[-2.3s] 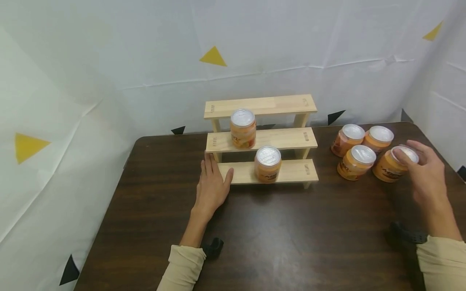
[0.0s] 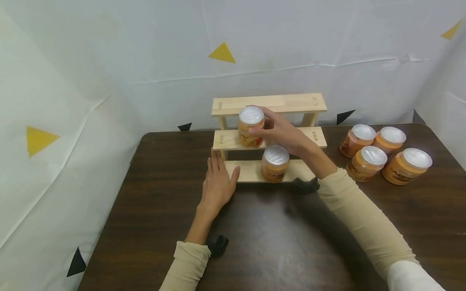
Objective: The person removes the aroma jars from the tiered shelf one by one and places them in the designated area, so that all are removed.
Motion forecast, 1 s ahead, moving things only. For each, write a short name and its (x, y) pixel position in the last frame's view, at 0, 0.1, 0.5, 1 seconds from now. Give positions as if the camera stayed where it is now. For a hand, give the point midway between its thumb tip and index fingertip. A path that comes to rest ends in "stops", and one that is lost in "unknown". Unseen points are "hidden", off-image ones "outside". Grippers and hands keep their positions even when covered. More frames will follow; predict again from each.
orange aroma jar with silver lid: (251, 127) (251, 127) (253, 127) (266, 121)
right hand: (250, 120) (249, 120) (249, 122) (260, 117)

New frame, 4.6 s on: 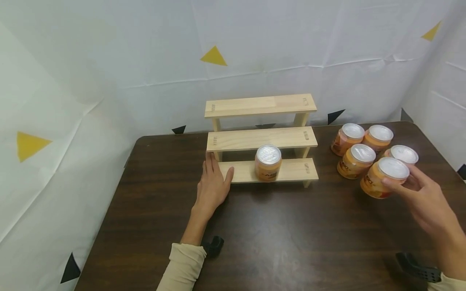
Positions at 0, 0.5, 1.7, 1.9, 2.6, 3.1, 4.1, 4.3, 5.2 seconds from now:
orange aroma jar with silver lid: (268, 163) (268, 163) (268, 163) (268, 163) (268, 163) (268, 163) (268, 163) (270, 164) (313, 162)
right hand: (380, 168) (373, 170) (377, 167) (381, 157) (289, 162) (271, 158) (262, 156) (263, 157) (305, 153)

